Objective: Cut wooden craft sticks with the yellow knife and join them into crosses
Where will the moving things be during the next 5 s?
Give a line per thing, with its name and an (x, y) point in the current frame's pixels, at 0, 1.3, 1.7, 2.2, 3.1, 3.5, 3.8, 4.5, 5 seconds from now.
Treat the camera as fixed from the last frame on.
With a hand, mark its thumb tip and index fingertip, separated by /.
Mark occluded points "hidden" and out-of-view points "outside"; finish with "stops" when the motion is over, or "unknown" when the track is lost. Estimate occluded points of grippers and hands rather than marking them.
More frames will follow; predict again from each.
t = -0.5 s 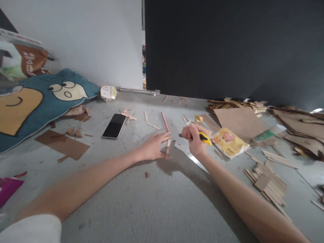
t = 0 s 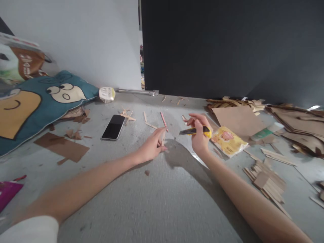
yellow and black utility knife: (196, 132) (187, 154) (186, 154) (186, 153) (186, 153) (185, 151) stops
wooden craft stick: (164, 138) (166, 130) stops
left hand: (166, 149)/(170, 129) (171, 136)/(172, 129) (171, 135)/(172, 129) (169, 134)/(169, 135) (167, 133)/(169, 133) (166, 131)/(167, 136) (166, 131)/(169, 133) (166, 131)/(165, 137) (166, 133)/(166, 136)
right hand: (197, 119)/(190, 117) (178, 146)/(172, 138) (178, 146)/(171, 137) (177, 145)/(171, 137) (177, 144)/(175, 137) (177, 144)/(171, 137) stops

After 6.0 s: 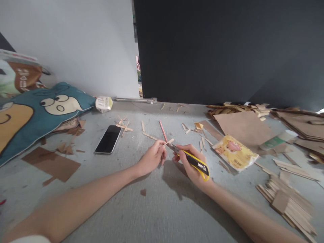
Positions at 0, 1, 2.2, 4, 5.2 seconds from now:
yellow and black utility knife: (192, 160) (193, 148) (190, 165) (204, 155) (181, 178)
right hand: (180, 151)/(176, 150) (183, 143)/(179, 145) (177, 156)/(174, 152) (191, 147)/(184, 146) (173, 161)/(170, 163)

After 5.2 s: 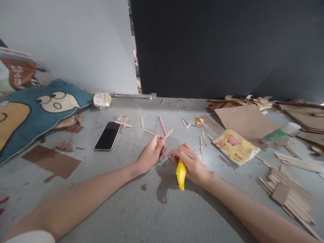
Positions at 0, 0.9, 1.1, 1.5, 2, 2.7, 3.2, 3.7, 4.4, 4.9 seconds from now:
yellow and black utility knife: (181, 172) (186, 165) (185, 165) (184, 165) (181, 168) (183, 166) (189, 173) (184, 165) (189, 162) (191, 161)
wooden craft stick: (167, 136) (162, 135) (162, 135) (162, 135) (164, 135) (164, 136) (160, 135) (164, 135) (162, 135) (158, 135)
right hand: (173, 156)/(169, 158) (178, 156)/(171, 145) (177, 157)/(170, 145) (176, 157)/(169, 145) (174, 157)/(167, 145) (175, 156)/(169, 145) (178, 161)/(170, 151) (177, 156)/(170, 144) (180, 154)/(175, 144) (180, 153)/(177, 143)

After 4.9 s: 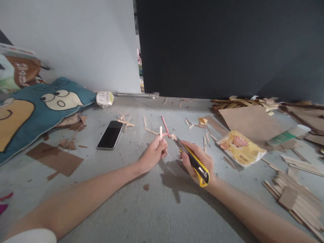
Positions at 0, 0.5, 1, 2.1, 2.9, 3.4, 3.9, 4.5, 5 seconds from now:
yellow and black utility knife: (194, 162) (197, 156) (199, 164) (200, 158) (202, 157) (202, 154) (198, 155) (197, 156) (193, 153)
wooden craft stick: (161, 135) (167, 135) (171, 136) (171, 148) (166, 157) stops
left hand: (168, 137)/(169, 139) (170, 138)/(172, 145) (173, 141)/(172, 149) (171, 144)/(168, 149) (168, 150)/(168, 151) (168, 162)/(174, 155) (167, 160)/(176, 152) (167, 160)/(175, 154) (168, 161)/(174, 150)
right hand: (184, 153)/(180, 143) (183, 150)/(184, 139) (182, 153)/(179, 145) (184, 147)/(180, 144) (181, 148)/(177, 153) (181, 147)/(177, 154) (178, 149)/(174, 154) (177, 150)/(174, 156) (173, 149)/(172, 156)

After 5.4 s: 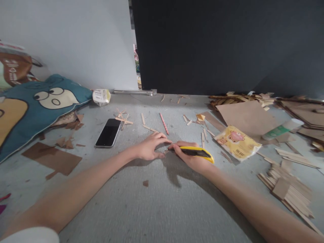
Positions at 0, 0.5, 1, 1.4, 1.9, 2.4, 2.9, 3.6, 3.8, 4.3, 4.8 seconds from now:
yellow and black utility knife: (193, 152) (191, 153) (191, 154) (196, 159) (187, 169) (185, 169) (186, 169) (185, 168) (184, 168) (185, 169) (187, 166)
wooden craft stick: (167, 151) (171, 148) (168, 146) (168, 138) (167, 133) (168, 133) (169, 133) (169, 133) (170, 132) (168, 132) (164, 130)
left hand: (166, 158)/(173, 145) (167, 155)/(169, 146) (163, 146)/(162, 148) (160, 150)/(162, 148) (167, 142)/(169, 141) (167, 142)/(169, 135) (167, 142)/(169, 135) (167, 142)/(170, 134) (167, 142)/(170, 134) (167, 142)/(169, 135) (164, 136)/(165, 136)
right hand: (173, 146)/(170, 152) (178, 142)/(175, 132) (179, 143)/(177, 137) (182, 145)/(183, 138) (174, 156)/(169, 147) (172, 155)/(166, 146) (173, 155)/(167, 146) (172, 155)/(165, 145) (173, 154)/(166, 145) (173, 155)/(166, 146) (176, 152)/(171, 144)

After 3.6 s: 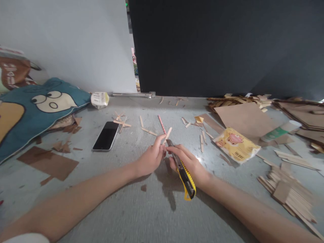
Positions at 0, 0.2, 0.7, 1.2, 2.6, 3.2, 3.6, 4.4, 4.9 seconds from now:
yellow and black utility knife: (183, 172) (183, 172) (184, 173) (186, 170) (193, 156) (191, 156) (186, 158) (189, 159) (191, 165)
wooden craft stick: (168, 136) (168, 135) (166, 135) (162, 132) (171, 146) (169, 148) (165, 152) (164, 141) (163, 150)
left hand: (166, 145)/(168, 137) (166, 145)/(169, 136) (165, 145)/(168, 138) (163, 139)/(163, 139) (169, 148)/(167, 150) (164, 151)/(166, 151) (162, 144)/(164, 148) (164, 136)/(161, 145) (164, 139)/(156, 148)
right hand: (171, 158)/(164, 149) (171, 157)/(164, 148) (172, 158)/(164, 149) (174, 155)/(169, 147) (175, 144)/(176, 143) (173, 145)/(175, 144) (172, 148)/(172, 148) (173, 147)/(173, 147) (175, 153)/(173, 144)

